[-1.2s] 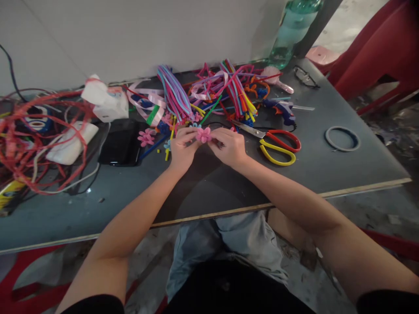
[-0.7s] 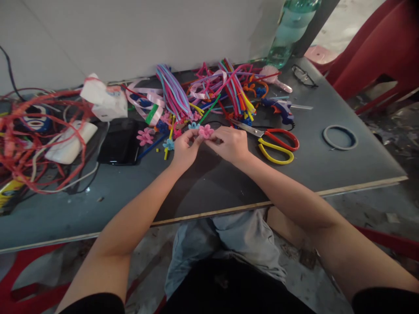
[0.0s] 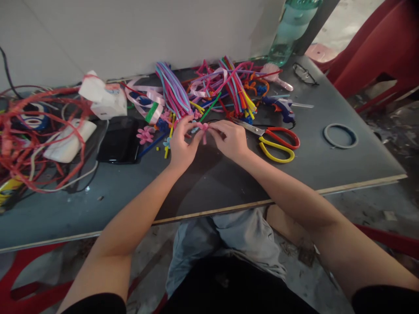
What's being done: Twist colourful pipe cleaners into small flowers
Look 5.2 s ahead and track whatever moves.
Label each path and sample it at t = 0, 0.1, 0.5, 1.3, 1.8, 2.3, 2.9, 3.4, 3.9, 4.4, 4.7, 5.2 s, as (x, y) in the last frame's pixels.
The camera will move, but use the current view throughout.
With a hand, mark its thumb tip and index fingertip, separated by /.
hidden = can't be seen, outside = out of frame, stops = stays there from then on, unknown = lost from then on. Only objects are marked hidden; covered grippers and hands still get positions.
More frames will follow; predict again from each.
pink pipe cleaner flower: (204, 129) (203, 130) (203, 131) (205, 140) (204, 133) (203, 132) (203, 133) (201, 130) (201, 130) (201, 131) (202, 132) (204, 135)
left hand: (204, 131)/(197, 119) (204, 130)/(200, 121) (206, 132)/(202, 129) (209, 140)/(205, 140) (200, 134)/(202, 134) (204, 132)/(203, 127) (202, 131)/(203, 123) (202, 129)/(201, 130) (201, 127)/(201, 130) (202, 128)/(200, 131) (205, 130)/(203, 133) (209, 135)/(206, 136)
right hand: (209, 128)/(203, 129) (209, 128)/(203, 130) (208, 126)/(204, 130) (208, 134)/(206, 138) (206, 135)/(199, 134) (209, 133)/(204, 134) (204, 135)/(202, 130) (206, 135)/(201, 131) (204, 139)/(199, 128) (205, 140)/(198, 126) (209, 133)/(198, 131) (208, 132)/(203, 134)

